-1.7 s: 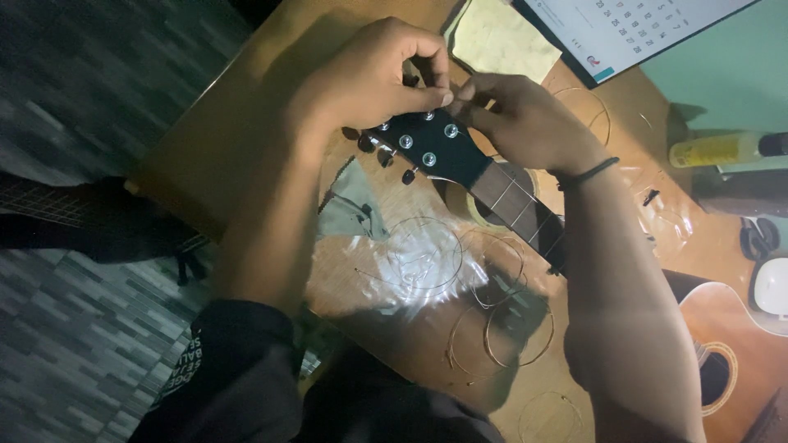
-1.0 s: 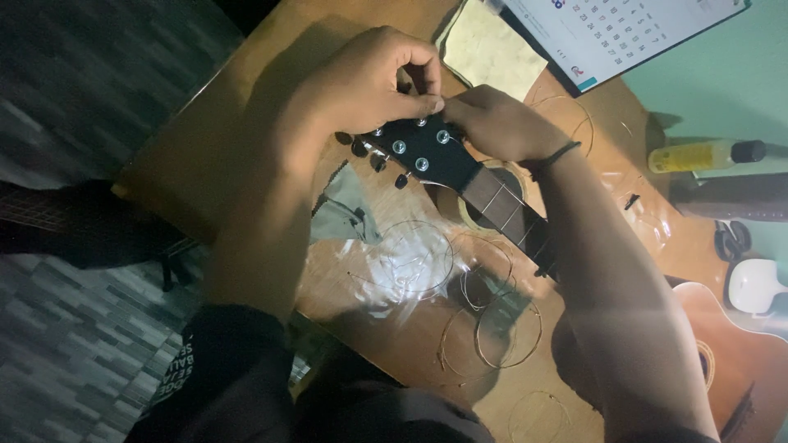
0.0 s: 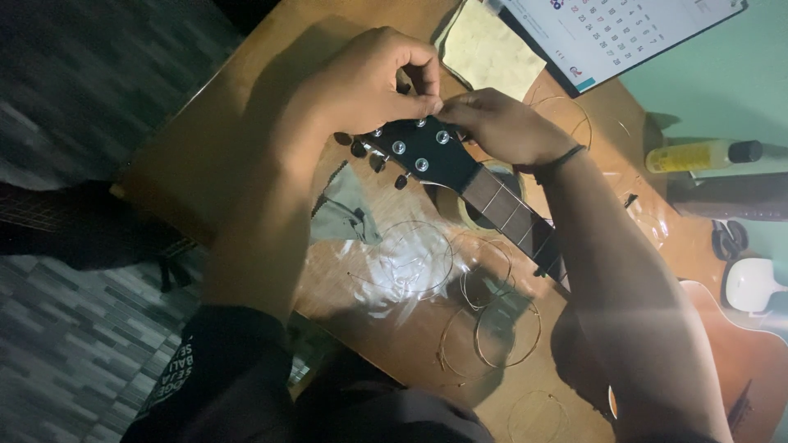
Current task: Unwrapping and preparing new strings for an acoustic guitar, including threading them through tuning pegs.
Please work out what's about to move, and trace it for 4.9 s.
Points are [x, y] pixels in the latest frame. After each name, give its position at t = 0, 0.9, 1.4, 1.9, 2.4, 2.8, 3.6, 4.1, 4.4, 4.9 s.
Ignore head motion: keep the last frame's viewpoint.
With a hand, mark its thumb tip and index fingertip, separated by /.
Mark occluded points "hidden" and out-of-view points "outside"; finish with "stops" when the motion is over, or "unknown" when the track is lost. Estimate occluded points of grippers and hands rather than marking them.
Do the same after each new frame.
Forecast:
right hand: [437, 111]/[473, 125] [456, 127]/[438, 118] [454, 125]/[440, 120] [457, 121]/[445, 113] [485, 128]/[486, 132] [495, 189]/[491, 177] [536, 220]/[535, 218] [474, 107]/[468, 119] [449, 112]/[474, 133] [442, 113]/[459, 137]

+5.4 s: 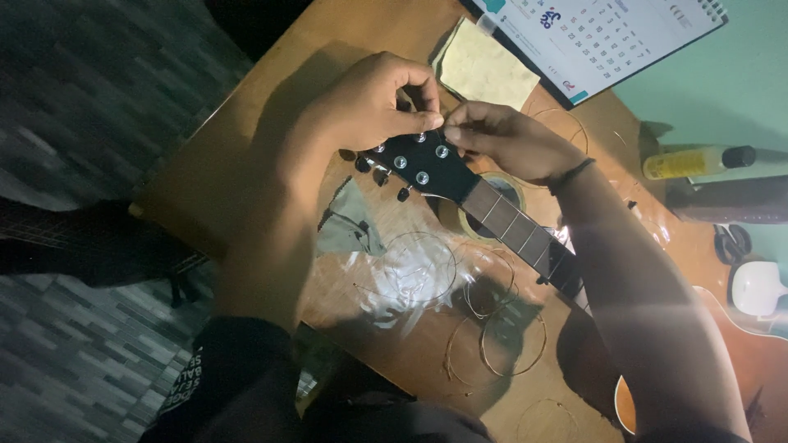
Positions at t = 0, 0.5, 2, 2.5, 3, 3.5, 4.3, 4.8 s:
thin uncoiled guitar string: [507, 201] [508, 200] [509, 203] [509, 202] [509, 199] [508, 201] [516, 210] [606, 276]
left hand: [440, 122]/[433, 120] [443, 123]/[435, 120] [444, 121]/[435, 118] [442, 121]/[435, 120] [444, 122]/[434, 120] [440, 120]/[432, 117] [441, 122]/[435, 117] [458, 126]/[444, 122]
right hand: [448, 136]/[445, 142] [453, 141]/[439, 134] [441, 125]/[461, 143] [442, 126]/[453, 149] [453, 142]/[435, 137] [437, 126]/[440, 146] [493, 152]/[477, 144] [585, 324]/[624, 286]

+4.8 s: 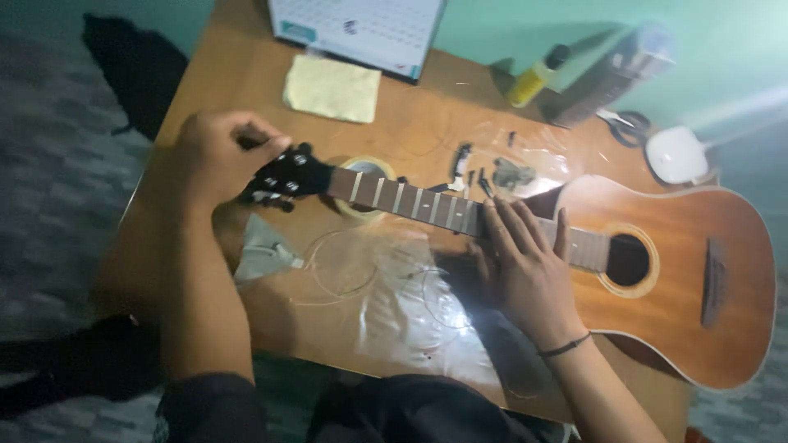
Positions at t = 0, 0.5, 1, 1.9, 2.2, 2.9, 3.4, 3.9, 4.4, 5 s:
thin uncoiled guitar string: [462, 201] [512, 213] [529, 219] [548, 222] [556, 224] [495, 211] [428, 198] [400, 186] [405, 186] [417, 189]
left hand: [285, 139]/[276, 141] [302, 165]/[290, 162] [301, 172]/[292, 169] [553, 246]/[542, 212] [660, 304]/[649, 243] [501, 275]/[489, 218] [262, 136]/[269, 138] [280, 154]/[280, 154] [280, 174]/[283, 162] [285, 178]/[285, 173]
right hand: [472, 248]/[487, 203] [565, 265]/[588, 245] [586, 269]/[613, 252] [696, 295]/[723, 265] [695, 294]/[727, 264] [558, 254]/[568, 234] [394, 212]/[398, 195] [301, 196]/[298, 172] [303, 198]/[301, 168] [314, 167]/[316, 151]

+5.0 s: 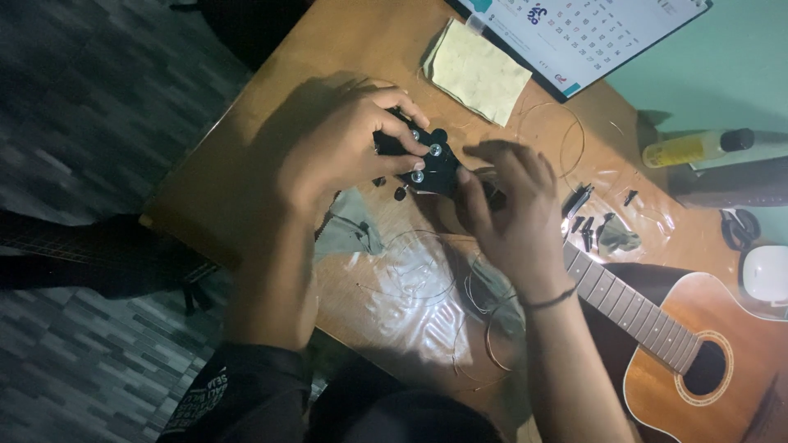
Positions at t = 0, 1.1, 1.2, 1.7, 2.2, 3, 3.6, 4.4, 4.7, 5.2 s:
thin uncoiled guitar string: [560, 237] [527, 210] [526, 209] [515, 209] [532, 217] [571, 239] [619, 280] stops
coiled silver guitar string: [550, 422] [550, 422] [550, 422] [550, 422] [550, 422] [550, 422] [550, 422] outside outside outside
left hand: [414, 166]/[416, 161] [431, 161]/[420, 155] [431, 163]/[419, 154] [420, 155]/[418, 150] [414, 156]/[415, 149] [457, 143]/[414, 133] [520, 385]/[516, 374] outside outside outside
right hand: [462, 171]/[464, 151] [434, 138]/[440, 135] [439, 132]/[445, 133] [436, 106]/[436, 111] [471, 113]/[474, 118] [569, 292]/[591, 255] [626, 427]/[630, 428] outside outside outside

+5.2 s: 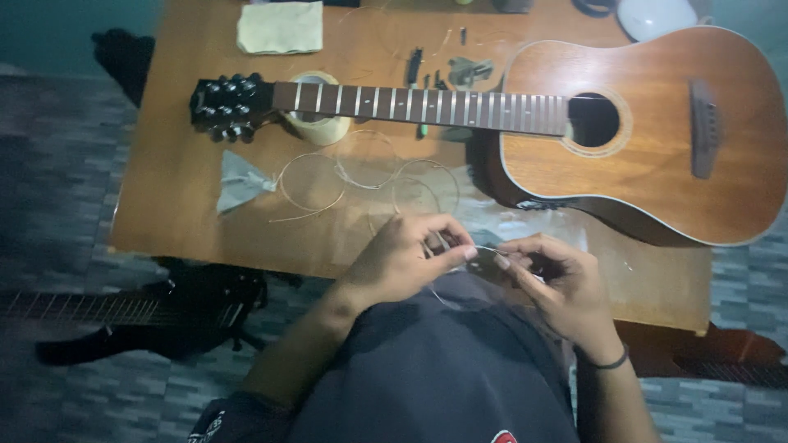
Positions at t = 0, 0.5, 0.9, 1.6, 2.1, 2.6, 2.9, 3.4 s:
left hand: [468, 252]/[468, 246] [459, 253]/[456, 252] [460, 255]/[452, 256] [470, 264]/[462, 259] [468, 249]/[450, 257] [474, 267]/[481, 277] [472, 261]/[482, 252] [466, 264]/[468, 259]
right hand: [506, 264]/[501, 248] [496, 272]/[491, 264] [497, 259]/[497, 258] [503, 260]/[502, 257] [496, 277]/[498, 267] [502, 277]/[503, 270] [501, 277]/[499, 268] [500, 276]/[493, 261]

